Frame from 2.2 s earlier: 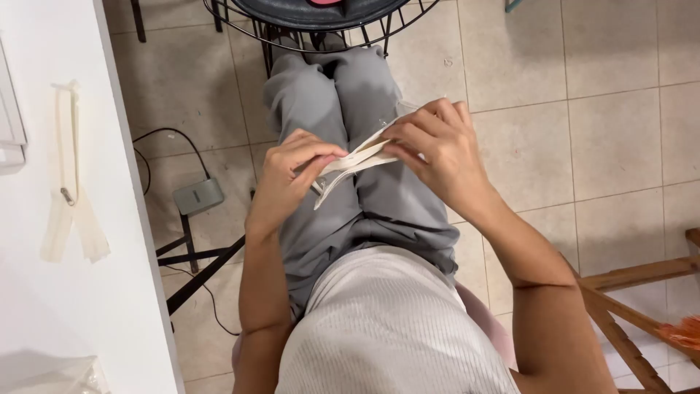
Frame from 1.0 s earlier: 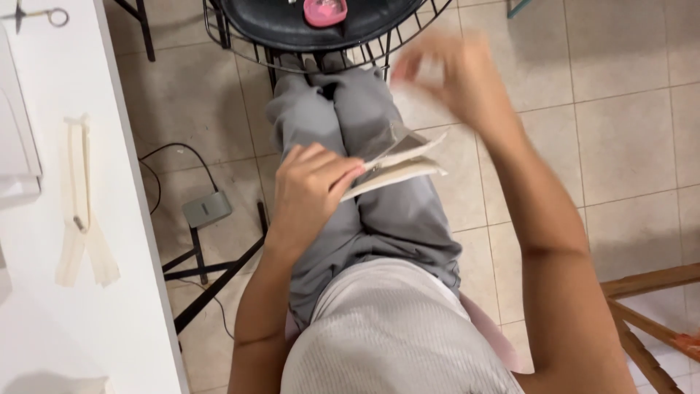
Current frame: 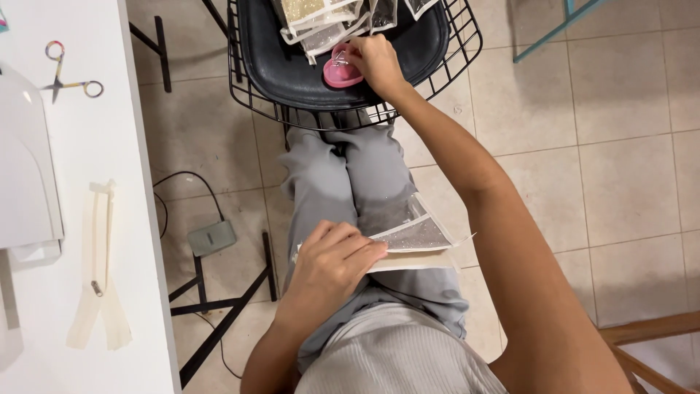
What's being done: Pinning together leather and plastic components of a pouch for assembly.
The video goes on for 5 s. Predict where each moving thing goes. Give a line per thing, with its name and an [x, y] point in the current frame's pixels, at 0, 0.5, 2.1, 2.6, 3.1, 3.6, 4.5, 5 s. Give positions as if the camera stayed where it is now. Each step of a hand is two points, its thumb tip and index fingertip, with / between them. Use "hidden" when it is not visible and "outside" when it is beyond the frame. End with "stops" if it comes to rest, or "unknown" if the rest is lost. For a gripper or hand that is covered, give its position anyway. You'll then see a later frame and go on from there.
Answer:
clear plastic pouch with cream zipper: [392, 243] [390, 241] [296, 236] [361, 247] [315, 267] [404, 269] [408, 269] [398, 256]
left hand: [381, 246]/[380, 252] [375, 243]/[384, 237] [237, 216]/[236, 200] unknown
right hand: [348, 57]/[352, 57] [355, 72]/[354, 67] [357, 245]/[350, 260] [357, 232]/[346, 252] [315, 242]/[311, 234] [418, 249]/[416, 254] [418, 248]/[423, 257] [428, 245]/[445, 234]

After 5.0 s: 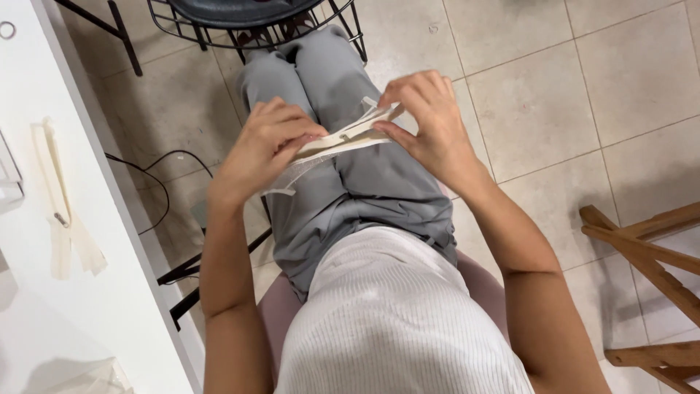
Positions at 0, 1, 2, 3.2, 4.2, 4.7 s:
clear plastic pouch with cream zipper: [341, 141] [317, 144] [296, 147] [292, 139] [282, 136] [299, 144]
left hand: [311, 136]/[328, 134] [341, 119]/[347, 115] [329, 111]/[331, 119] [325, 104]/[325, 109] [318, 102]/[324, 102] [324, 110]/[328, 109]
right hand: [370, 126]/[381, 107] [366, 95]/[370, 86] outside outside [352, 99]/[341, 99] [349, 97]/[340, 109]

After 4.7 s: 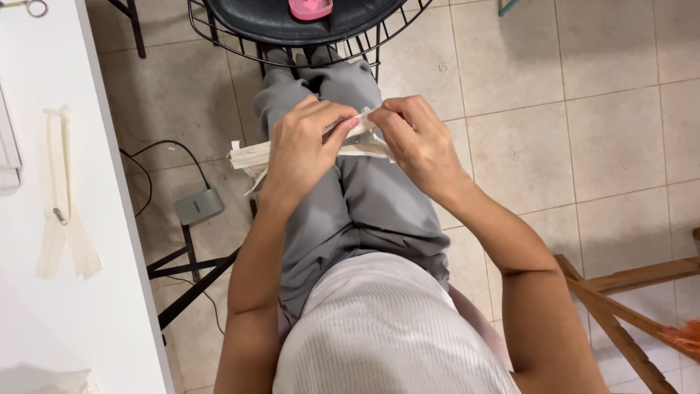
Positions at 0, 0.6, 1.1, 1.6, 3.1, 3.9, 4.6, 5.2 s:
clear plastic pouch with cream zipper: [326, 149] [320, 150] [326, 155] [325, 156] [330, 156] [318, 125] [333, 143] [342, 145]
left hand: [354, 120]/[358, 119] [357, 120]/[356, 125] [361, 134]/[357, 131] [349, 136]/[364, 136] [352, 135]/[371, 132] [296, 123]/[275, 111] [337, 161]/[324, 150] [347, 148]/[347, 127]
right hand: [383, 110]/[372, 120] [381, 117]/[379, 123] [384, 121]/[374, 127] [376, 133]/[372, 132] [379, 127]/[389, 123] [328, 203]/[337, 189] [358, 160]/[361, 156] [354, 140]/[363, 142]

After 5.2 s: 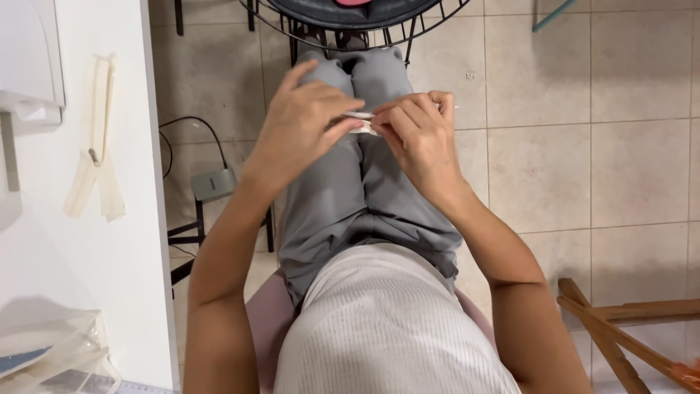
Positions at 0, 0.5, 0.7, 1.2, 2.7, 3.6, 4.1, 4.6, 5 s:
clear plastic pouch with cream zipper: [359, 123] [372, 115] [374, 115] [361, 118] [350, 114] [330, 121] [329, 129] stops
left hand: [364, 127]/[366, 105] [348, 102]/[344, 110] [343, 102]/[343, 106] [384, 106]/[383, 95] [398, 87]/[392, 90] [367, 91]/[367, 97] [370, 97]/[367, 100] [372, 95]/[369, 99] [369, 103]/[375, 102]
right hand: [371, 118]/[379, 120] [406, 122]/[413, 109] [409, 122]/[418, 114] [415, 91]/[425, 103] [419, 77]/[421, 83] outside [365, 1]/outside outside [407, 89]/[394, 86]

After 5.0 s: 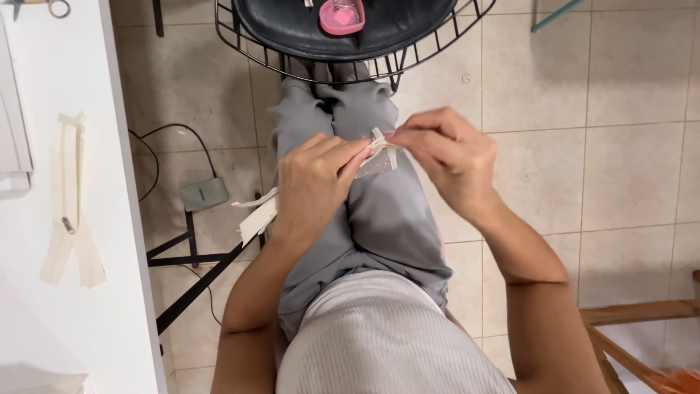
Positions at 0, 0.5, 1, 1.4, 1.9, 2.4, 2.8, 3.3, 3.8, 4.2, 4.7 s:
left hand: [363, 150]/[370, 150] [361, 152]/[364, 154] [365, 154]/[370, 153] [369, 156]/[377, 157] [369, 156]/[375, 159] [366, 156]/[373, 158] [365, 155]/[373, 159] [363, 163]/[368, 153] [322, 176]/[319, 176] [334, 178]/[325, 186] [342, 177]/[328, 186]
right hand: [403, 137]/[390, 137] [407, 146]/[393, 151] [397, 150]/[391, 152] [396, 154]/[389, 153] [390, 151]/[388, 150] [381, 146]/[384, 141] [381, 148]/[383, 145] [369, 167]/[371, 151] [370, 164]/[369, 158] [370, 165]/[367, 157] [361, 169]/[360, 167]

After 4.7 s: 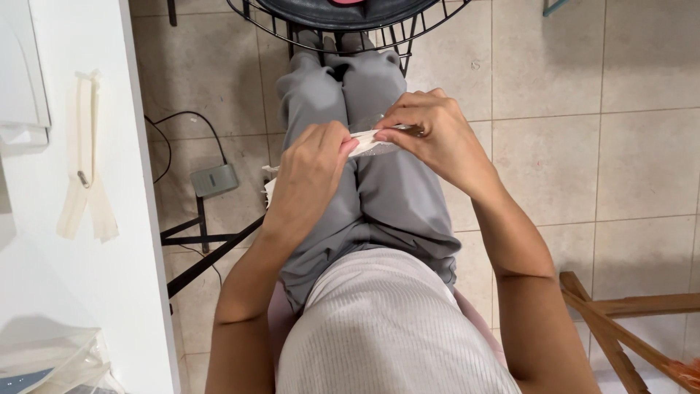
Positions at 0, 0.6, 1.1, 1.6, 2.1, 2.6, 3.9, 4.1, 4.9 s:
clear plastic pouch with cream zipper: [350, 147] [351, 147] [338, 141] [330, 136] [332, 139] [333, 140] [345, 150] [349, 151] [351, 153]
left hand: [357, 141]/[343, 151] [356, 136]/[355, 140] [334, 141]/[333, 148] [331, 132]/[329, 143] [334, 134]/[332, 145] [335, 131]/[332, 142] [344, 140]/[345, 139] [349, 138]/[349, 137] [353, 142]/[361, 143]
right hand: [376, 134]/[376, 132] [378, 134]/[377, 132] outside outside outside outside [368, 129]/[369, 141] [371, 133]/[367, 136] [377, 137]/[371, 138]

